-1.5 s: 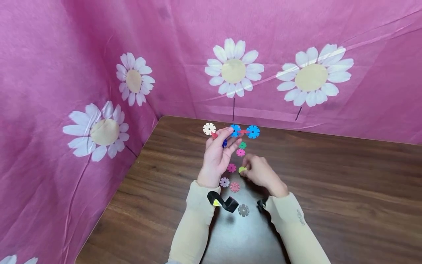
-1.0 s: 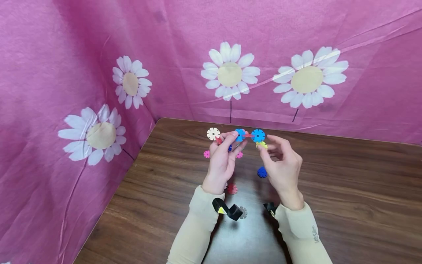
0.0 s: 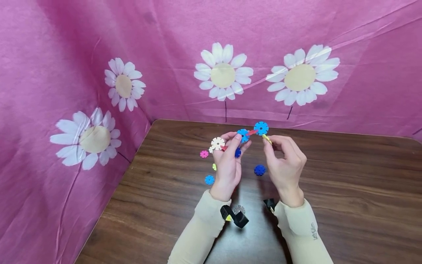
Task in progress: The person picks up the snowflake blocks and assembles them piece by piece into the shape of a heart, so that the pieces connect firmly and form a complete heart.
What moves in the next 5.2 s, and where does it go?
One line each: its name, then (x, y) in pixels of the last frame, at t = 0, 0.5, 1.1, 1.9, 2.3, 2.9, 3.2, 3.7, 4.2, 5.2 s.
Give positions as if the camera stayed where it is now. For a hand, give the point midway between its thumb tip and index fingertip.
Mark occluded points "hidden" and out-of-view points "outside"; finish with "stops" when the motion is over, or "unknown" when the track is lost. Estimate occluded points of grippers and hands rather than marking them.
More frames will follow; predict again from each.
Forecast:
chain of joined snowflake blocks: (243, 136) (249, 137) (257, 141) (249, 154) (247, 157) (245, 158) (245, 158) (247, 153) (247, 162) (240, 169)
yellow-green snowflake block: (266, 139) (274, 137) (283, 137) (271, 144) (266, 146) (265, 147) (265, 147) (269, 148) (262, 160) (250, 166)
left hand: (242, 134) (250, 138) (255, 139) (257, 143) (256, 145) (256, 146) (255, 146) (253, 149) (254, 158) (249, 169)
right hand: (272, 139) (279, 137) (287, 137) (273, 146) (268, 147) (267, 148) (267, 148) (274, 148) (266, 162) (253, 169)

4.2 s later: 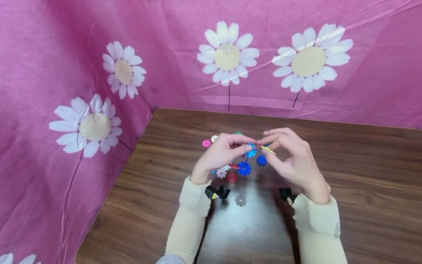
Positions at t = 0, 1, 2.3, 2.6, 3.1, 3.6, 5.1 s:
chain of joined snowflake blocks: (251, 151) (244, 158) (243, 147) (242, 146) (239, 140) (235, 135) (232, 151)
yellow-green snowflake block: (268, 150) (254, 155) (254, 149) (252, 148) (265, 135) (263, 139) (254, 143)
left hand: (259, 147) (253, 159) (248, 144) (248, 144) (243, 137) (239, 132) (248, 139)
right hand: (271, 152) (257, 159) (256, 149) (254, 148) (266, 139) (265, 142) (259, 144)

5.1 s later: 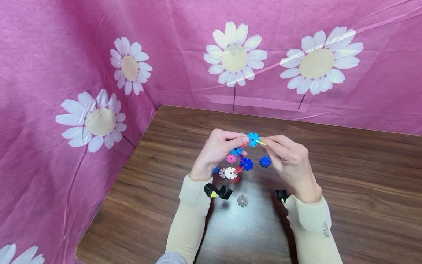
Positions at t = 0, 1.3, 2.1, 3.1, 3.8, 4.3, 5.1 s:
chain of joined snowflake blocks: (238, 151) (234, 147) (229, 147) (233, 149) stops
yellow-green snowflake block: (261, 143) (253, 137) (247, 134) (250, 137) (251, 134) (254, 136) (255, 133)
red snowflake block: (234, 178) (234, 178) (234, 180) (260, 138) (261, 136) stops
left hand: (254, 139) (248, 132) (242, 130) (246, 133) (248, 130) (250, 132) (250, 128)
right hand: (266, 145) (272, 170) (240, 182) (265, 135) (268, 130) (270, 132) (270, 129)

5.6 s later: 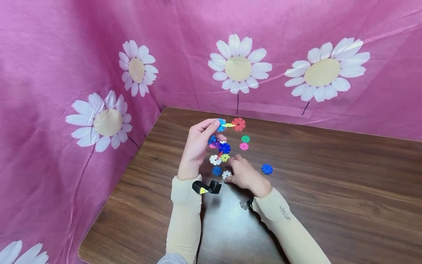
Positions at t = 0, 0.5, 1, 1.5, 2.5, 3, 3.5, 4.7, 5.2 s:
chain of joined snowflake blocks: (214, 140) (216, 142) (218, 146) (223, 150) (222, 154) (227, 160) (235, 132) (234, 125) (214, 124)
yellow-green snowflake block: (229, 125) (232, 127) (236, 133) (241, 136) (241, 142) (247, 151) (263, 136) (264, 125) (228, 100)
red snowflake block: (239, 125) (241, 127) (245, 134) (251, 138) (251, 145) (253, 153) (267, 142) (272, 131) (237, 96)
pale pinkish-white snowflake block: (227, 175) (229, 178) (261, 148) (261, 148) (261, 152) (254, 160) (270, 146) (289, 139) (241, 156)
left hand: (225, 122) (228, 124) (232, 128) (237, 131) (240, 135) (248, 141) (243, 137) (252, 141) (242, 128)
right hand: (231, 175) (234, 181) (267, 149) (270, 150) (272, 153) (263, 159) (278, 142) (292, 138) (247, 157)

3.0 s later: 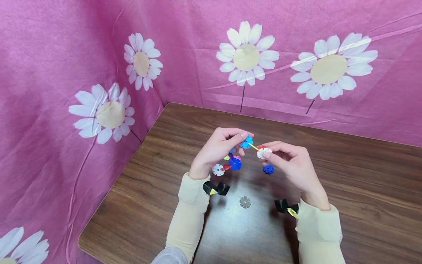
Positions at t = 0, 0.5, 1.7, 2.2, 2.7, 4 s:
chain of joined snowflake blocks: (234, 155) (242, 127) (241, 120) (222, 118) (222, 118) (226, 116)
yellow-green snowflake block: (254, 147) (270, 131) (272, 121) (237, 94) (236, 94) (248, 95)
red snowflake block: (260, 148) (274, 138) (280, 126) (246, 91) (245, 90) (258, 93)
pale pinkish-white snowflake block: (264, 153) (282, 139) (301, 132) (251, 149) stops
left hand: (255, 136) (250, 132) (259, 136) (250, 123) (249, 124) (252, 128)
right hand: (270, 154) (287, 137) (301, 133) (255, 151) stops

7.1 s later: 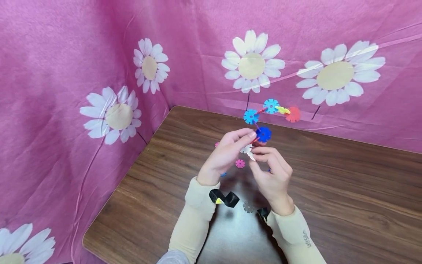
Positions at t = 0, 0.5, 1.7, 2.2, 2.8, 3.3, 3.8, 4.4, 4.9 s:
chain of joined snowflake blocks: (251, 117) (254, 117) (237, 112) (245, 114) (240, 114) (228, 114) (228, 113) (227, 115) (224, 114)
yellow-green snowflake block: (282, 110) (287, 112) (259, 92) (269, 96) (264, 99) (253, 104) (252, 104) (251, 102) (246, 97)
red snowflake block: (293, 114) (298, 118) (270, 91) (278, 95) (274, 98) (263, 106) (262, 106) (260, 104) (257, 97)
pale pinkish-white snowflake block: (251, 155) (252, 156) (253, 153) (257, 155) (251, 155) (225, 151) (225, 150) (229, 151) (229, 151)
left hand: (264, 137) (264, 138) (257, 128) (264, 132) (264, 135) (236, 125) (238, 126) (242, 125) (240, 122)
right hand: (257, 156) (256, 155) (257, 152) (260, 155) (253, 155) (268, 165) (257, 164) (247, 167) (245, 158)

